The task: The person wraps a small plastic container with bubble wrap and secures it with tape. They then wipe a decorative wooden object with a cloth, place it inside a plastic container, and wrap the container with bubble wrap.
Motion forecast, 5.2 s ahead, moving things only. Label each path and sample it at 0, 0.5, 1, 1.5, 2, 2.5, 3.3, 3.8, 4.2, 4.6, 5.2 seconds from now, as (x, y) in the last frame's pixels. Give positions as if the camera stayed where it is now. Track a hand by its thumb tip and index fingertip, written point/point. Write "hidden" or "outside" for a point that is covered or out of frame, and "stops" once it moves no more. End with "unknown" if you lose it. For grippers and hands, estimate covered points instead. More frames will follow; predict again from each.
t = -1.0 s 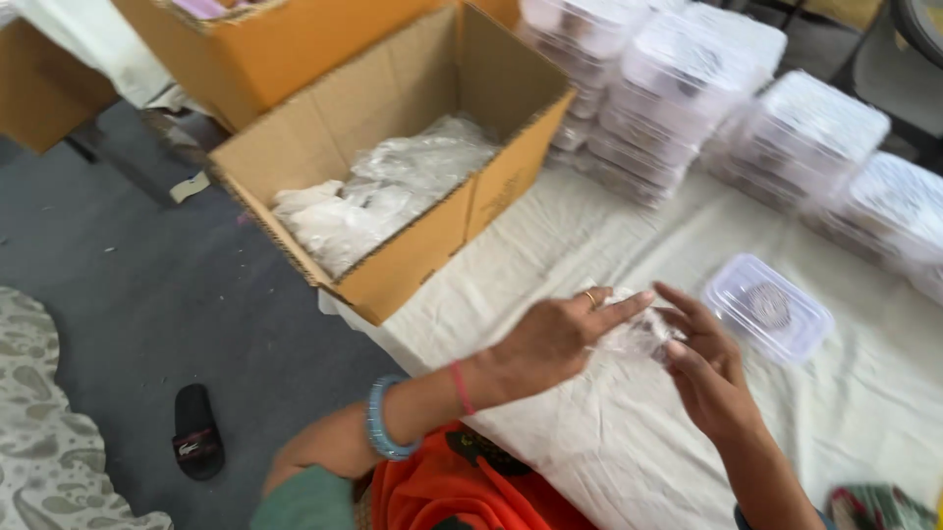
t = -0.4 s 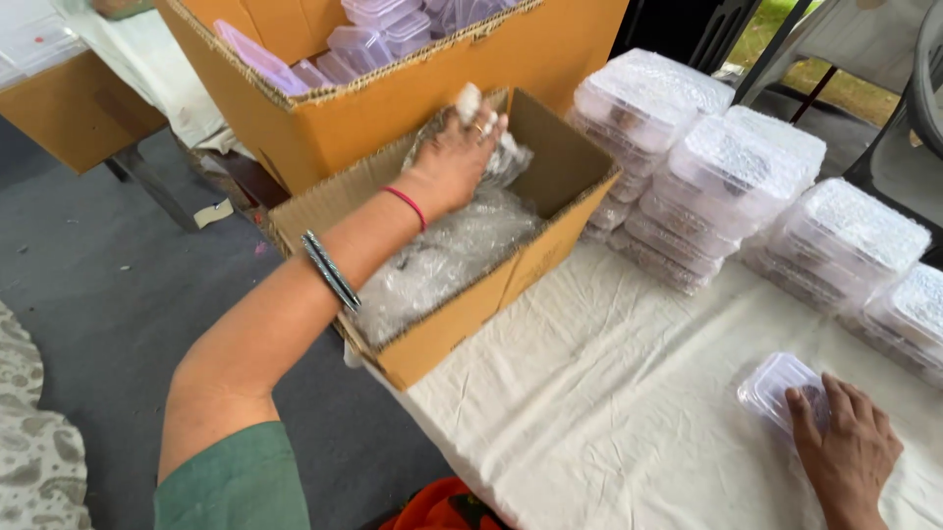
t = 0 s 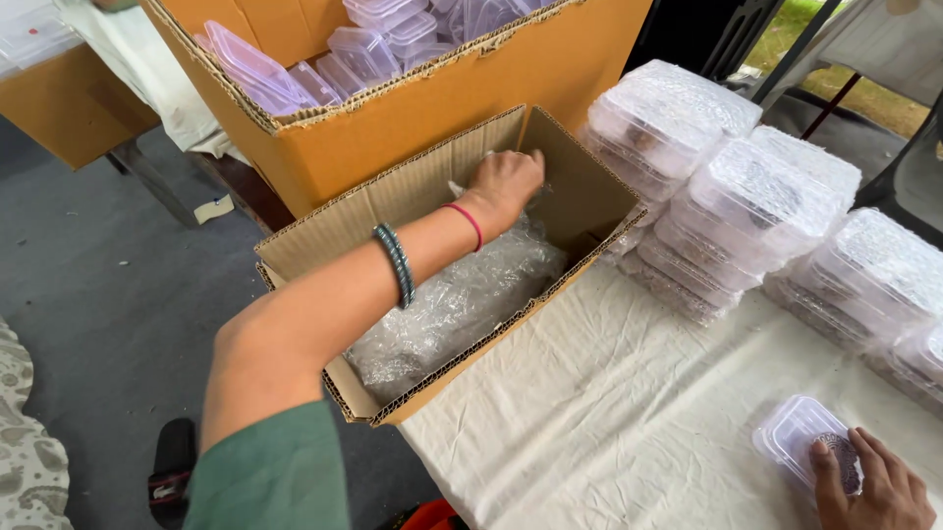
clear bubble wrap sheet: (483, 280) (491, 244) (522, 210) (508, 266) outside outside (738, 509) outside outside (772, 526) (726, 471)
left hand: (521, 176)/(522, 172) (508, 201)/(505, 190) (480, 173)/(471, 169) (522, 113)/(508, 110) (696, 231)/(719, 255) (747, 418)/(727, 401) (645, 411)/(651, 414) (713, 441)/(738, 424) (722, 522)/(724, 489) outside outside
right hand: (816, 451)/(858, 449) (810, 451)/(847, 447) (819, 452)/(849, 450) (815, 450)/(845, 446) (806, 447)/(841, 440) (714, 508)/(751, 445) (829, 474)/(803, 482) outside/(821, 497) (778, 496)/(780, 484) (902, 495)/(890, 497) (864, 480)/(847, 470)

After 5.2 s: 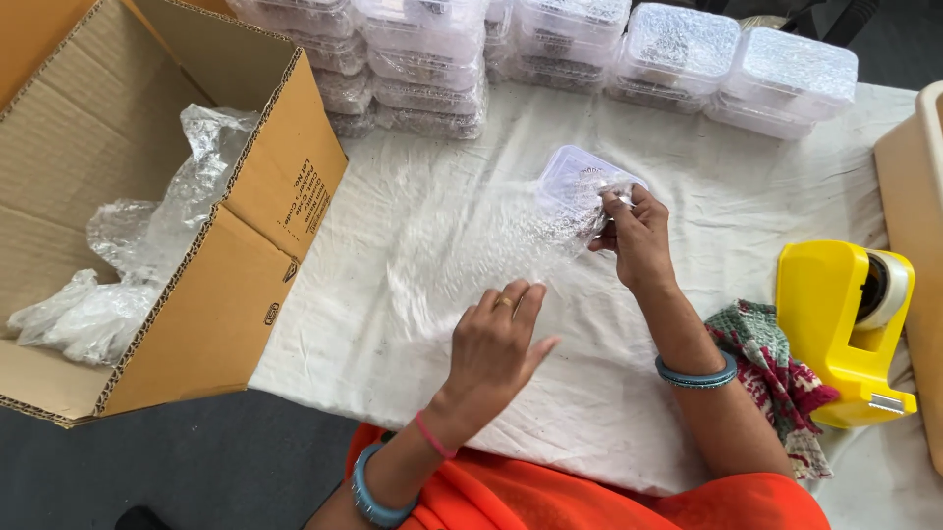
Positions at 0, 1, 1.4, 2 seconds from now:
clear bubble wrap sheet: (494, 247) (533, 206) (524, 235) (488, 258)
left hand: (551, 341)/(537, 291) (536, 253)/(544, 247) (536, 275)/(543, 264) (511, 246)/(514, 241)
right hand: (612, 192)/(602, 192) (578, 252)/(559, 239) (574, 230)/(566, 225) (630, 242)/(584, 194)

